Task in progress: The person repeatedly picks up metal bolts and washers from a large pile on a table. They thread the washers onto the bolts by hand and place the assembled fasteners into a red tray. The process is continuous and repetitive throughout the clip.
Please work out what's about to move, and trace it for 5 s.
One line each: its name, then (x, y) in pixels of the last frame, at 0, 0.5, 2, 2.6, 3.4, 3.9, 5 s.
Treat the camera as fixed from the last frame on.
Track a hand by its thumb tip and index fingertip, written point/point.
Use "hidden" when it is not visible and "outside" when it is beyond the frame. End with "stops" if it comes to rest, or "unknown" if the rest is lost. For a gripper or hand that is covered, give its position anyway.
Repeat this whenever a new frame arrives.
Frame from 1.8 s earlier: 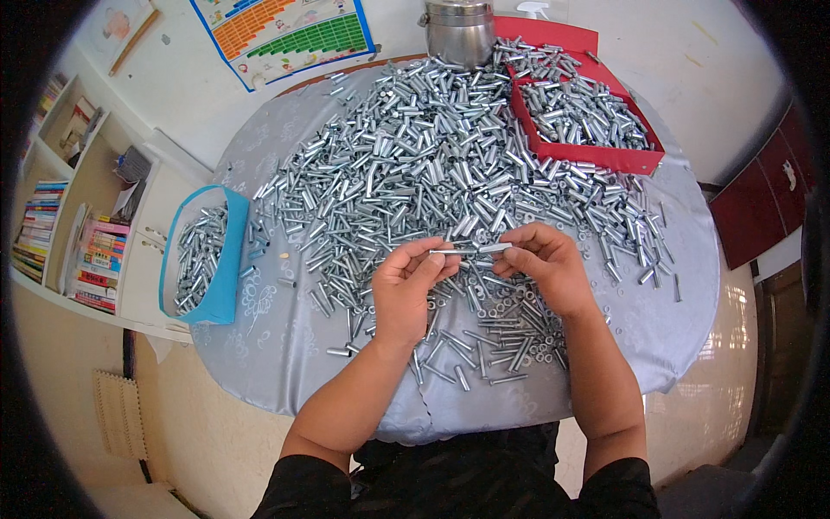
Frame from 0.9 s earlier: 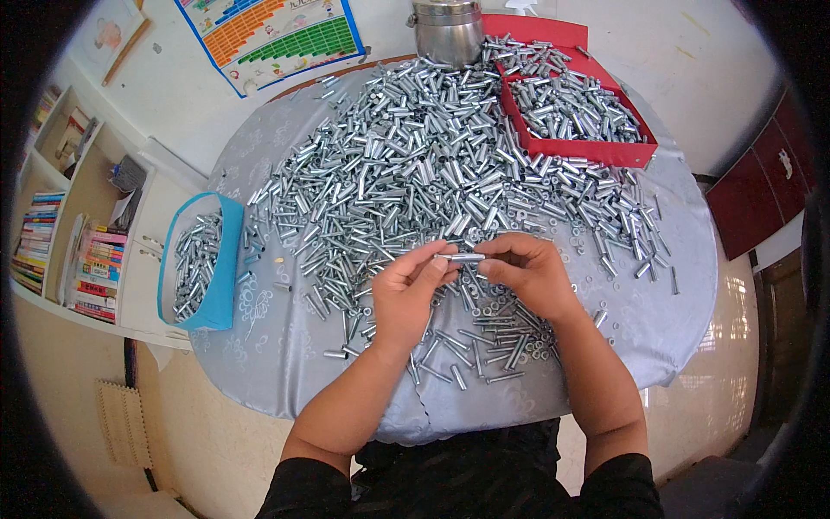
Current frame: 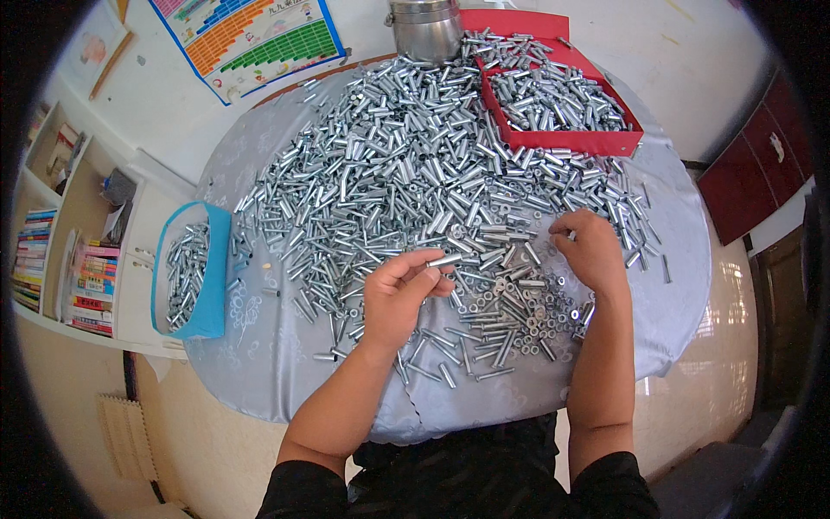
metal bolt with sleeve: (444, 261) (450, 259) (460, 261) (439, 249) (448, 254) stops
right hand: (558, 241)/(557, 231) (540, 243)/(540, 235) (479, 268)/(476, 255) (496, 285)/(494, 281) (486, 251)/(486, 243) (480, 262)/(476, 247) (496, 290)/(488, 283)

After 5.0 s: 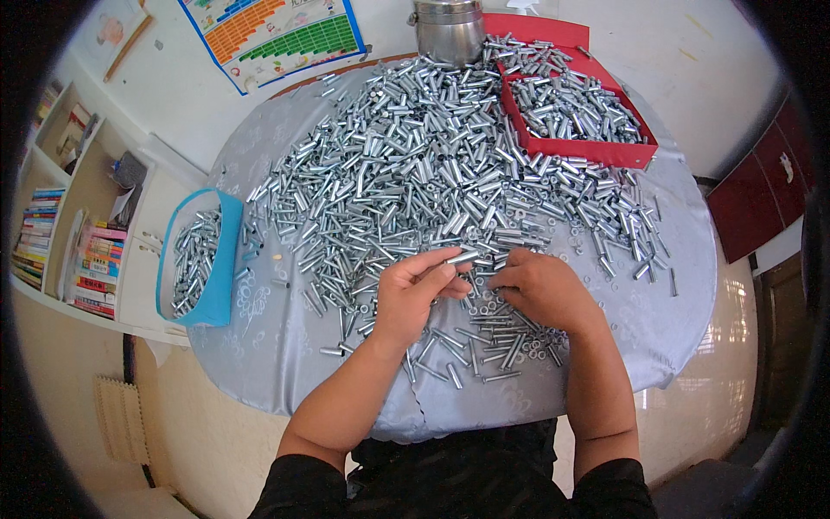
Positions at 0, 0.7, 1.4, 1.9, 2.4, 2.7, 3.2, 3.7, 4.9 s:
left hand: (448, 267)/(457, 249) (451, 269)/(461, 252) (454, 272)/(465, 257) (455, 273)/(466, 258) (456, 273)/(467, 258) (457, 274)/(466, 258) (458, 279)/(464, 256) (432, 259)/(434, 238) (425, 254)/(427, 243)
right hand: (507, 293)/(499, 287) (494, 265)/(496, 250) (501, 254)/(501, 264) (497, 261)/(496, 264) (495, 266)/(496, 262) (493, 263)/(493, 266) (494, 258)/(492, 262) (577, 199)/(554, 184) (508, 255)/(510, 243)

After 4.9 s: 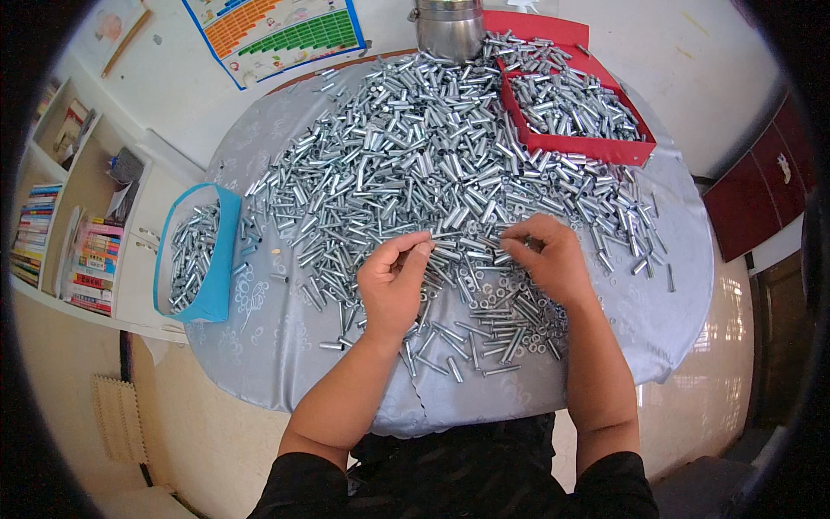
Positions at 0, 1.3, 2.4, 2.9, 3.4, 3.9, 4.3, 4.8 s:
metal bolt with sleeve: hidden (446, 241) (451, 246) (462, 256) (462, 257) (438, 243) (444, 246) (454, 253)
left hand: (425, 248)/(428, 237) (438, 253)/(437, 240) (437, 254)/(442, 239) (444, 260)/(451, 246) (439, 251)/(457, 240) (426, 242)/(437, 223) (446, 261)/(444, 231) (450, 265)/(452, 242)
right hand: (508, 249)/(510, 238) (482, 287)/(492, 279) (495, 259)/(493, 252) (489, 265)/(492, 260) (486, 268)/(494, 262) (506, 282)/(502, 275) (502, 285)/(497, 282) (506, 289)/(500, 283)

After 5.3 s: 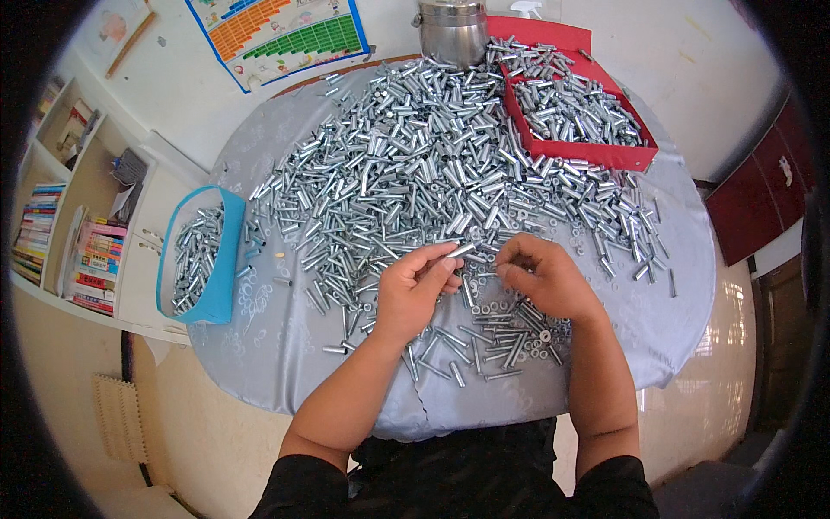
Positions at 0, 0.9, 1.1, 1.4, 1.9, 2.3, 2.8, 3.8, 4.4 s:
metal bolt with sleeve: (460, 250) (479, 269) (483, 272) (477, 267) (478, 263) (475, 261) (448, 243) (464, 251) (470, 255)
left hand: (449, 263)/(453, 247) (465, 277)/(474, 264) (466, 278)/(476, 266) (463, 274)/(473, 261) (461, 271)/(471, 260) (460, 271)/(469, 256) (429, 253)/(439, 239) (447, 262)/(455, 245) (451, 265)/(461, 249)
right hand: (504, 274)/(505, 267) (509, 255)/(505, 253) (512, 254)/(507, 251) (514, 258)/(512, 259) (505, 261)/(503, 256) (500, 263)/(494, 255) (503, 285)/(497, 278) (500, 251)/(497, 239) (496, 256)/(491, 250)

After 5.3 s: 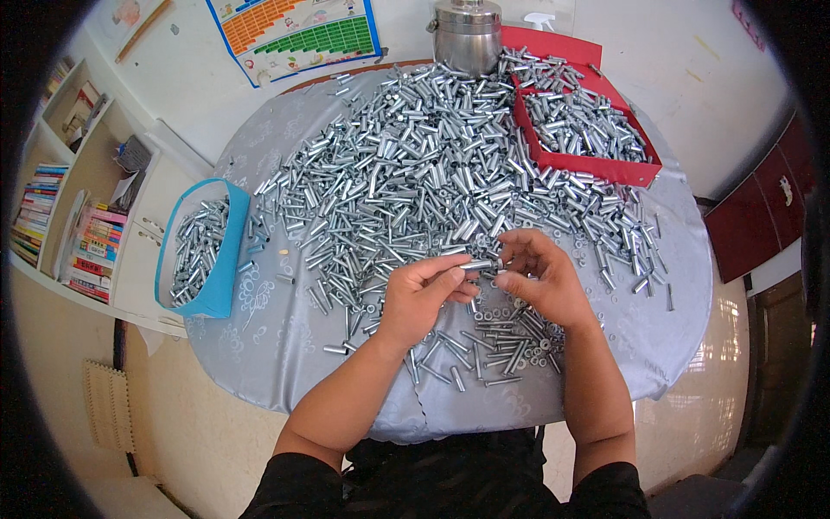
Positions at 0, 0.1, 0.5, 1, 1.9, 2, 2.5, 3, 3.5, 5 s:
right hand: (507, 251)/(502, 264) (503, 267)/(502, 269) (502, 273)/(503, 276) (500, 278)/(500, 266) (497, 270)/(497, 272) (497, 270)/(497, 272) (509, 281)/(508, 287) (579, 215)/(565, 215) (525, 249)/(527, 245) (489, 271)/(493, 257)

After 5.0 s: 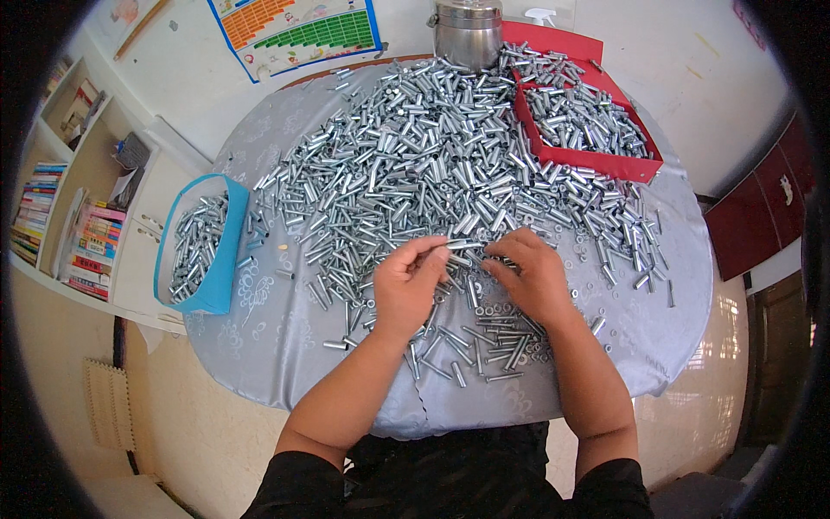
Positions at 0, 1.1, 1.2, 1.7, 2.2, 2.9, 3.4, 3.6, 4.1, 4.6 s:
metal bolt with sleeve: (459, 244) (456, 245) (458, 246) (475, 256) (459, 248) (461, 250) (474, 257) (477, 262) (476, 258) (461, 248)
left hand: (446, 255)/(447, 242) (444, 255)/(445, 241) (442, 255)/(443, 242) (463, 268)/(466, 245) (447, 257)/(454, 243) (449, 258)/(455, 244) (458, 265)/(465, 250) (462, 269)/(470, 254) (459, 265)/(466, 251) (448, 257)/(454, 243)
right hand: (491, 266)/(495, 252) (498, 266)/(497, 252) (501, 263)/(499, 247) (497, 267)/(496, 254) (511, 275)/(510, 266) (514, 288)/(520, 282) (499, 266)/(501, 252) (499, 268)/(498, 255) (498, 269)/(497, 260) (500, 292)/(498, 285)

